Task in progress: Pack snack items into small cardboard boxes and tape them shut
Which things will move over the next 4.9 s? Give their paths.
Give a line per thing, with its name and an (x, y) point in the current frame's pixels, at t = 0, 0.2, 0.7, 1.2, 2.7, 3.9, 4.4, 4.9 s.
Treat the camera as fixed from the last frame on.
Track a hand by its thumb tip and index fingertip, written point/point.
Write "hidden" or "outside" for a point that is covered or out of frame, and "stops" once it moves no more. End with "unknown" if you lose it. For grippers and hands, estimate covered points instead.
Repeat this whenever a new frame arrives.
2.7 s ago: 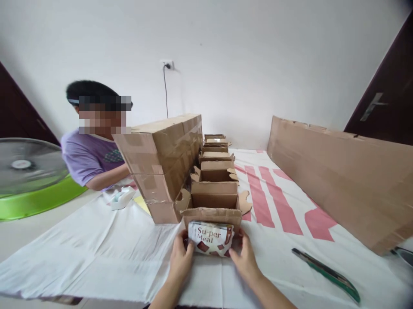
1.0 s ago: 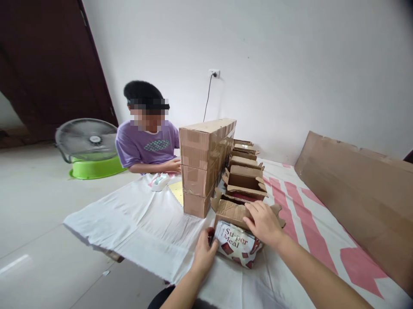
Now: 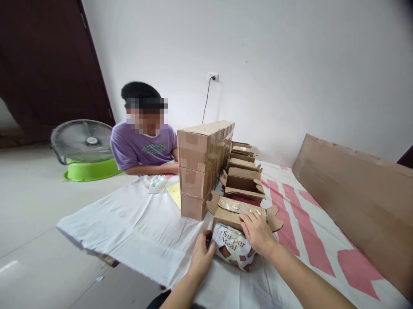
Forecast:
white Super Meal snack pouch: (232, 245) (232, 246) (233, 248) (232, 248) (220, 234) (228, 232) stops
small cardboard box with glossy tape: hidden hidden hidden hidden (162, 229) hidden (233, 282) (280, 293)
left hand: (213, 242)/(212, 233) (213, 242)/(212, 232) (213, 242)/(210, 234) (220, 248)/(214, 234) (209, 242)/(206, 231) unknown
right hand: (242, 223)/(238, 216) (232, 226)/(234, 210) (234, 224)/(235, 217) (236, 222)/(238, 207) (238, 253)/(224, 243) (217, 304)/(224, 264) unknown

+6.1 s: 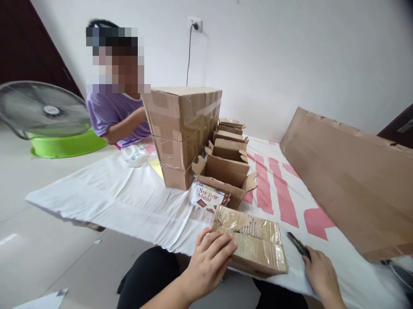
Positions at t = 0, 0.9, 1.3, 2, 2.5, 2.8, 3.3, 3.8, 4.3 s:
green and black utility knife: (303, 251) (242, 228) (245, 230) (246, 233) (252, 234) (260, 237) (290, 242) (306, 241) (292, 253)
left hand: (229, 254)/(238, 245) (229, 255)/(237, 245) (229, 255)/(237, 245) (230, 254)/(237, 245) (230, 254)/(237, 245) (229, 254)/(237, 245) (228, 253)/(237, 245) (228, 252)/(238, 246) (216, 252)/(223, 240)
right hand: (307, 254)/(306, 247) (255, 228)/(238, 220) (255, 229)/(240, 222) (252, 231)/(239, 224) (255, 232)/(243, 226) (265, 237)/(252, 231) (296, 246)/(276, 238) (303, 243)/(299, 229) (291, 255)/(286, 242)

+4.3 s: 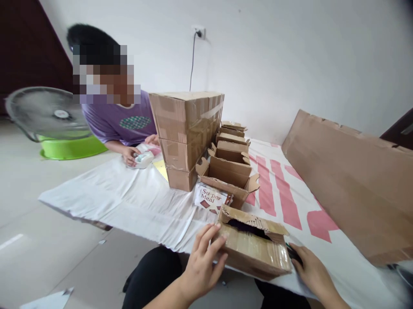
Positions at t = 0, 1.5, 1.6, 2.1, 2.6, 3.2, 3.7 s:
small cardboard box with glossy tape: (252, 244) (245, 250) (247, 251) (250, 250) (251, 250) (255, 248) (253, 246)
green and black utility knife: (295, 254) (308, 264) stops
left hand: (219, 251)/(227, 239) (204, 246)/(212, 237) (212, 257)/(217, 245) (213, 253)/(220, 245) (214, 254)/(224, 243) (234, 278)/(242, 249) (239, 263)/(235, 225)
right hand: (294, 256)/(288, 243) (266, 298)/(266, 293) (266, 281)/(261, 272) (277, 254)/(271, 252) (295, 253)/(276, 238) (287, 247)/(281, 232) (256, 249)/(262, 217)

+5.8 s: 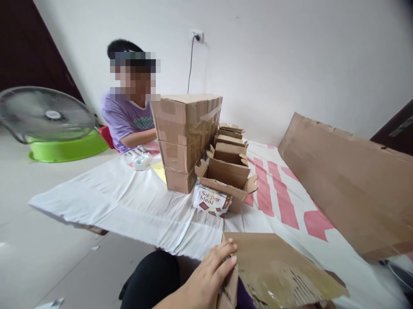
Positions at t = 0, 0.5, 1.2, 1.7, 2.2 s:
small cardboard box with glossy tape: (274, 276) (267, 265) (215, 224) (223, 222) (218, 224)
purple soft pack: hidden (250, 287) (308, 260) (273, 253) (268, 251)
left hand: (229, 305)/(235, 257) (223, 292)/(227, 239) (184, 220)/(189, 201) (190, 222)/(188, 201) (162, 210)/(152, 200)

